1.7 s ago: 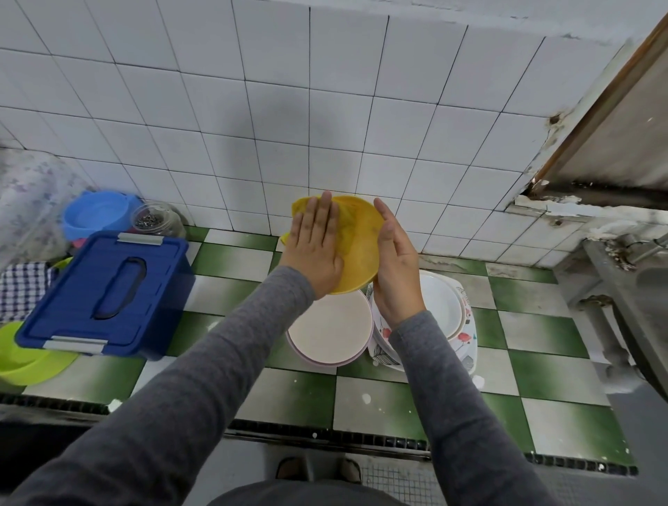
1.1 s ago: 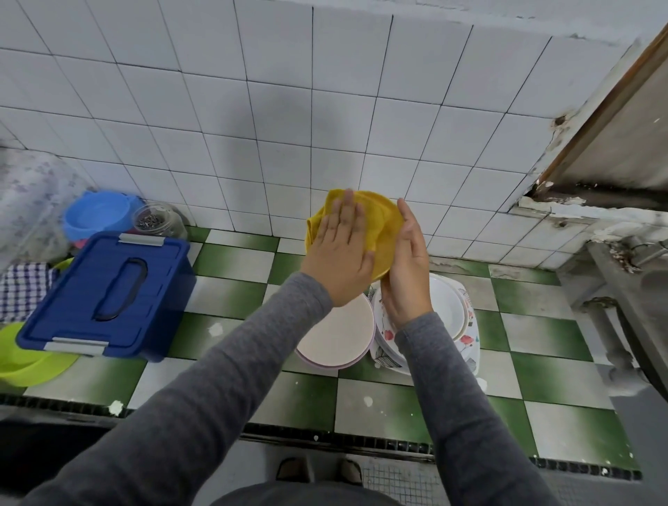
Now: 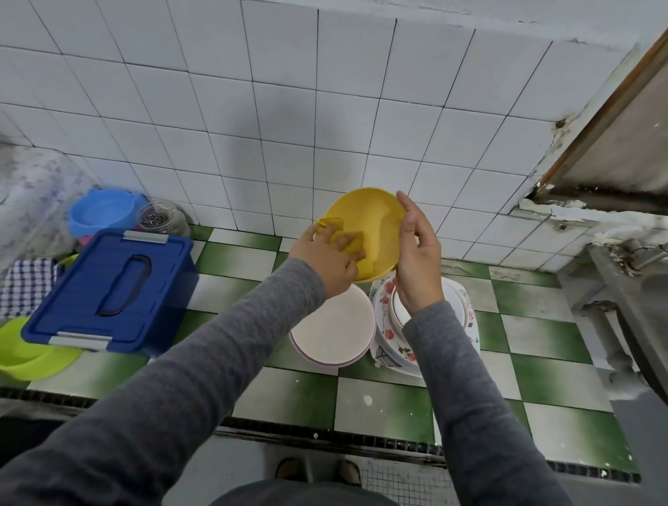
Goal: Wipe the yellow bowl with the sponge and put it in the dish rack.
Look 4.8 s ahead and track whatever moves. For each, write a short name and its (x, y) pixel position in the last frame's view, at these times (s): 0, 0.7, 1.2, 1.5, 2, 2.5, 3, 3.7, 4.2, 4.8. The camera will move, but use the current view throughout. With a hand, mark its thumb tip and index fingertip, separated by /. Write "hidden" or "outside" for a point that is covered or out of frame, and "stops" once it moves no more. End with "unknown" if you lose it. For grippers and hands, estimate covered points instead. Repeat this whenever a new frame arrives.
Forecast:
yellow bowl: (365, 235) (365, 247) (376, 256) (369, 245) (371, 251) (362, 241) (358, 234) (366, 200) (370, 188) (356, 228)
yellow sponge cloth: (342, 239) (355, 266) (360, 237) (329, 201) (291, 215) (353, 195) (344, 198) (311, 181) (349, 182) (344, 190)
left hand: (356, 259)/(364, 247) (377, 293)/(376, 268) (372, 245)/(385, 204) (339, 205)/(337, 173) (291, 209)/(271, 195) (350, 197)/(359, 180) (355, 210)/(347, 169) (305, 190)/(311, 172) (366, 201)/(362, 164) (353, 199)/(351, 167)
right hand: (407, 209)/(394, 192) (415, 215)/(399, 202) (415, 218)/(389, 228) (423, 229)/(414, 215) (417, 240)/(409, 217) (382, 216)/(378, 183) (382, 209)/(374, 182) (417, 199)/(417, 177) (385, 183)/(395, 154) (373, 192)/(367, 166)

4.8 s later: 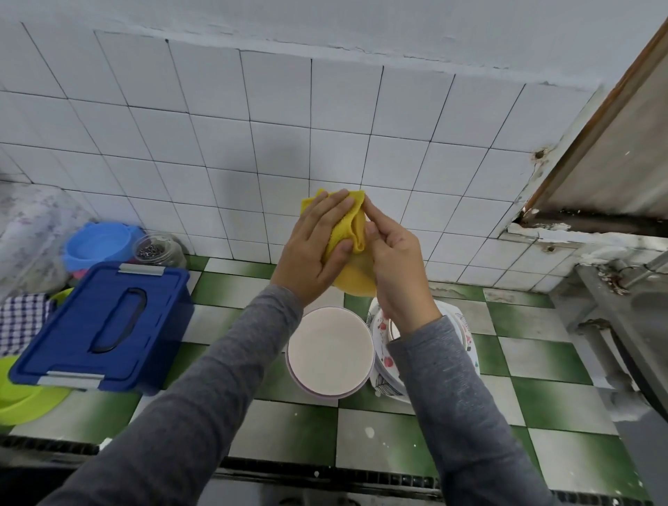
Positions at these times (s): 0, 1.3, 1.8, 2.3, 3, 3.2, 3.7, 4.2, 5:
yellow bowl: (353, 259) (355, 221) (347, 262) (370, 249) (352, 256) (348, 265) (393, 285) (584, 405) outside
yellow sponge cloth: (340, 222) (323, 221) (317, 225) (323, 221) (314, 220) (312, 226) (324, 266) (496, 340) outside
left hand: (350, 232)/(347, 200) (337, 235)/(331, 199) (315, 228)/(326, 210) (322, 230)/(326, 203) (319, 222)/(315, 194) (316, 226)/(314, 198) (331, 256)/(335, 245) (492, 331)/(521, 316) outside
right hand: (368, 224)/(362, 199) (383, 216)/(384, 191) (381, 232)/(366, 217) (421, 243)/(415, 224) (329, 301)/(397, 221) (329, 309)/(389, 235) (363, 319)/(446, 267) (535, 423)/(661, 411) outside

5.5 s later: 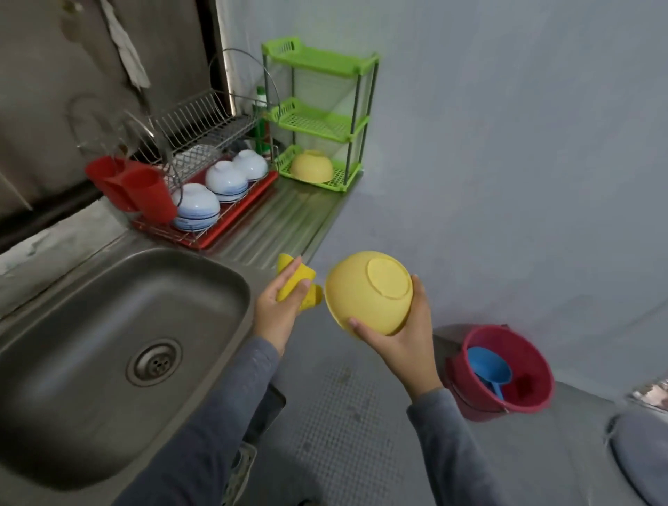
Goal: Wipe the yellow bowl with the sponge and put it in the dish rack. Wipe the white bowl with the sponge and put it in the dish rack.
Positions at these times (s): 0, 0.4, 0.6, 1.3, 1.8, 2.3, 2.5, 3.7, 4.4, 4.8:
yellow bowl: (368, 293) (373, 215) (373, 182) (318, 147) (311, 141) (311, 143) (311, 143) (330, 148) hidden hidden
yellow sponge cloth: (299, 281) (319, 222) (319, 203) (277, 185) (276, 171) (281, 170) (282, 168) (253, 268) outside outside
left hand: (314, 278)/(302, 257) (333, 221)/(322, 205) (330, 201)/(318, 188) (285, 183)/(273, 173) (284, 172)/(275, 160) (288, 169)/(279, 160) (289, 168)/(280, 157) (261, 261)/(241, 256) outside outside
right hand: (350, 321)/(409, 273) (359, 243)/(395, 212) (360, 212)/(384, 187) (306, 178)/(331, 157) (303, 164)/(330, 155) (303, 164)/(332, 159) (305, 166)/(328, 160) (269, 252)/(268, 253) outside outside

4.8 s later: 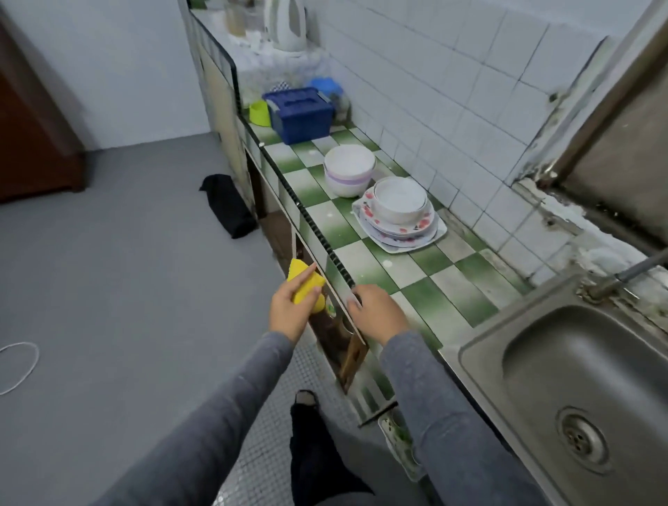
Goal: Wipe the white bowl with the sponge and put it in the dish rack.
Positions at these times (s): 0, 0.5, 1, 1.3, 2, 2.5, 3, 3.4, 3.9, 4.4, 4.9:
yellow sponge cloth: (306, 284) (298, 182) (306, 143) (312, 134) (320, 131) (322, 132) (325, 132) (330, 127) (325, 130) (328, 122) (334, 122)
white bowl: (350, 163) (350, 163) (350, 163) (350, 163) (350, 163) (349, 166) (348, 162) (350, 151) (344, 152) (347, 141) (354, 142)
left hand: (320, 287)/(316, 265) (308, 185)/(306, 171) (314, 148)/(314, 132) (318, 136)/(321, 127) (324, 136)/(328, 125) (326, 134)/(330, 126) (328, 134)/(333, 128) (333, 131)/(339, 124) (327, 139)/(334, 126) (330, 132)/(337, 116) (339, 131)/(343, 117)
right hand: (351, 296)/(354, 296) (340, 202)/(342, 208) (346, 177)/(350, 179) (354, 166)/(362, 169) (362, 169)/(369, 167) (364, 169)/(373, 165) (366, 165)/(373, 162) (367, 156)/(374, 152) (360, 157)/(368, 152) (349, 143)/(369, 135) (360, 149)/(369, 139)

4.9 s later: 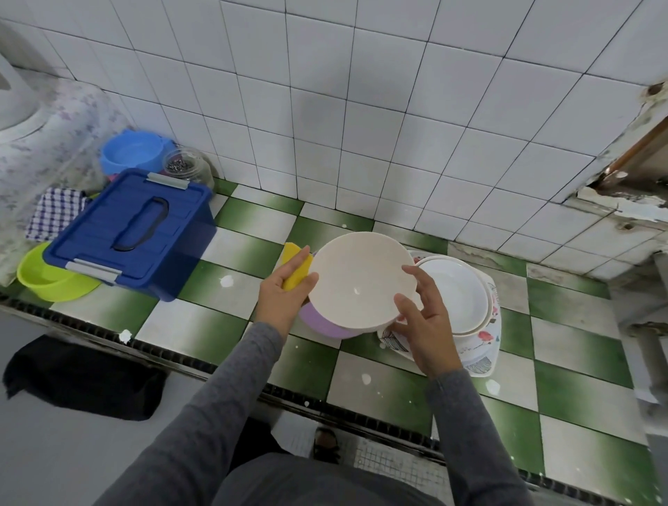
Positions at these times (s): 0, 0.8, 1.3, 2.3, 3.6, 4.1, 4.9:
yellow sponge cloth: (295, 265) (290, 274) (291, 271) (290, 269) (330, 211) (357, 226) (347, 219)
white bowl: (362, 281) (402, 271) (405, 271) (398, 261) (363, 249) (349, 250) (349, 236)
left hand: (317, 275)/(307, 247) (304, 275)/(292, 248) (305, 271)/(292, 244) (304, 268)/(291, 240) (357, 237)/(348, 209) (372, 249)/(370, 212) (373, 246)/(358, 208)
right hand: (396, 296)/(400, 270) (421, 284)/(430, 254) (412, 283)/(424, 254) (385, 296)/(384, 260) (405, 241)/(399, 220) (406, 237)/(397, 215) (410, 225)/(399, 206)

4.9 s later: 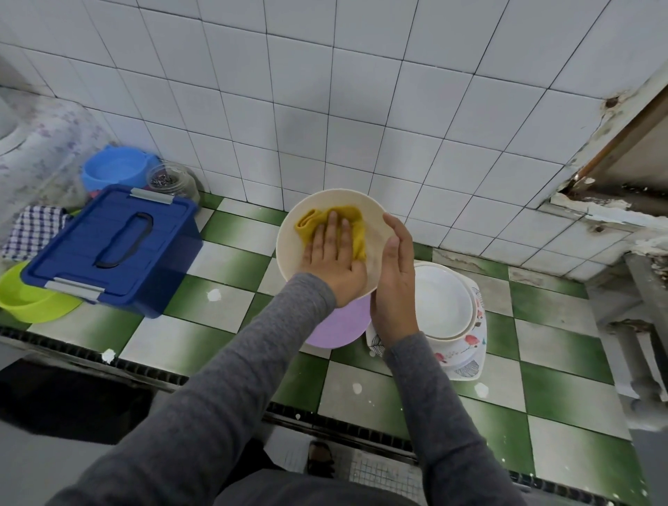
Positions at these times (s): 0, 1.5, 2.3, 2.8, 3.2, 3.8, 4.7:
yellow sponge cloth: (332, 230) (342, 260) (343, 195) (358, 254) (374, 270) (313, 196) (323, 164)
white bowl: (334, 246) (334, 239) (326, 233) (353, 237) (363, 230) (362, 250) (352, 205)
left hand: (359, 255)/(343, 218) (346, 269)/(353, 258) (350, 231)/(350, 184) (375, 275)/(375, 256) (385, 281)/(402, 239) (332, 199)/(339, 176) (346, 180)/(349, 149)
right hand: (392, 234)/(381, 215) (388, 213)/(370, 197) (390, 208)/(376, 188) (413, 208)/(393, 194) (429, 197)/(407, 192) (423, 224)/(393, 211) (378, 184)/(373, 153)

